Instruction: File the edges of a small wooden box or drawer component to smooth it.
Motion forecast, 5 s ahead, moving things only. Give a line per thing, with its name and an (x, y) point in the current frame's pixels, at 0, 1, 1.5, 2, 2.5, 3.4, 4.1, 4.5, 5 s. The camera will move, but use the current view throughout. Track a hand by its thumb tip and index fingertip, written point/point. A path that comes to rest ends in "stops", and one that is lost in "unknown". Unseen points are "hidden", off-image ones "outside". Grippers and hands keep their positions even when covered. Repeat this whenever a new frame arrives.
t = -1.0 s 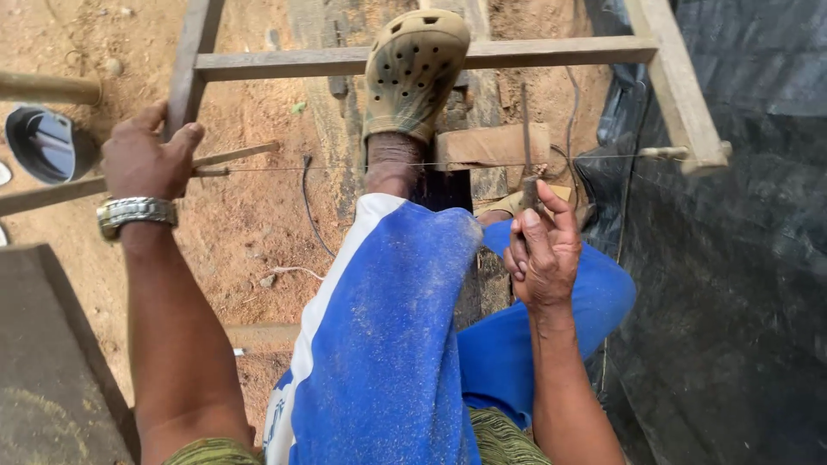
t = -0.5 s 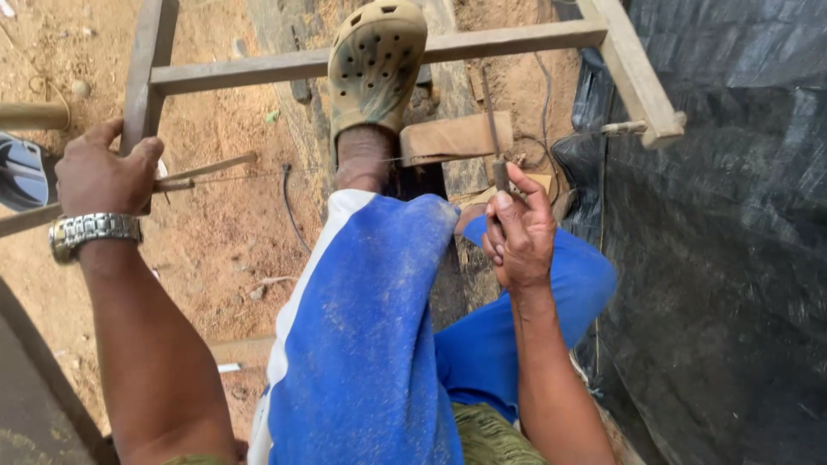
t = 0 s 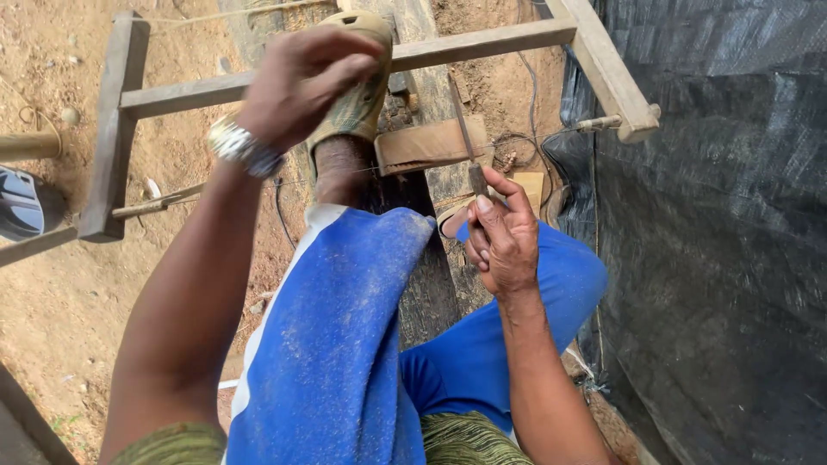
thin metal file with wooden handle: (473, 160) (476, 196) (469, 162) (478, 200) (476, 177) (477, 200) (478, 196) (468, 155) (472, 170)
left hand: (364, 60)/(373, 53) (451, 113)/(449, 116) (448, 81)/(443, 86) (457, 119)/(454, 119) (449, 89)/(445, 89) (453, 118)/(454, 117) (454, 114)/(452, 111) (443, 73)/(436, 78) (450, 92)/(446, 93)
right hand: (483, 202)/(485, 171) (492, 240)/(491, 211) (481, 203)/(481, 174) (493, 245)/(493, 215) (493, 222)/(491, 191) (496, 245)/(493, 213) (498, 240)/(495, 210) (486, 199)/(484, 166) (489, 213)/(489, 182)

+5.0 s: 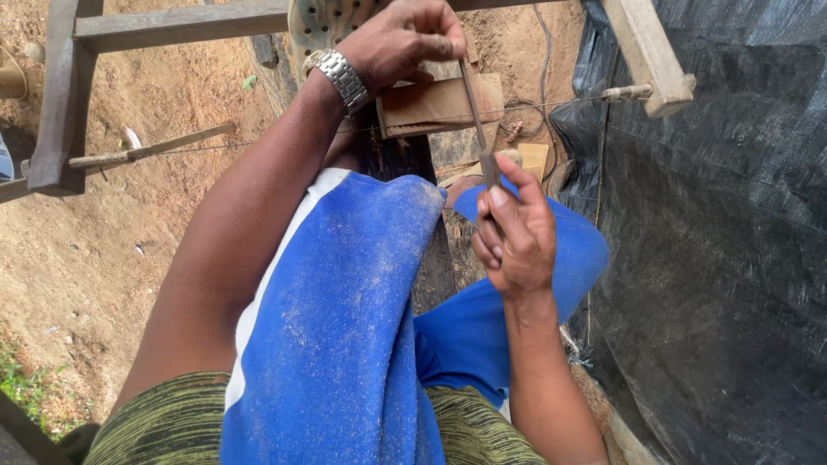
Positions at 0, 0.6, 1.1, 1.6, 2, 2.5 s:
thin metal file with wooden handle: (483, 145) (487, 165) (487, 171) (481, 132) (485, 165) (489, 170)
left hand: (464, 53)/(459, 54) (466, 71)/(462, 69) (465, 69)/(460, 67) (458, 31)/(449, 37) (460, 70)/(458, 69) (465, 70)/(462, 69)
right hand: (499, 194)/(500, 160) (503, 212)/(503, 178) (503, 220)/(504, 186) (497, 183)/(498, 147) (501, 212)/(502, 179) (507, 220)/(506, 185)

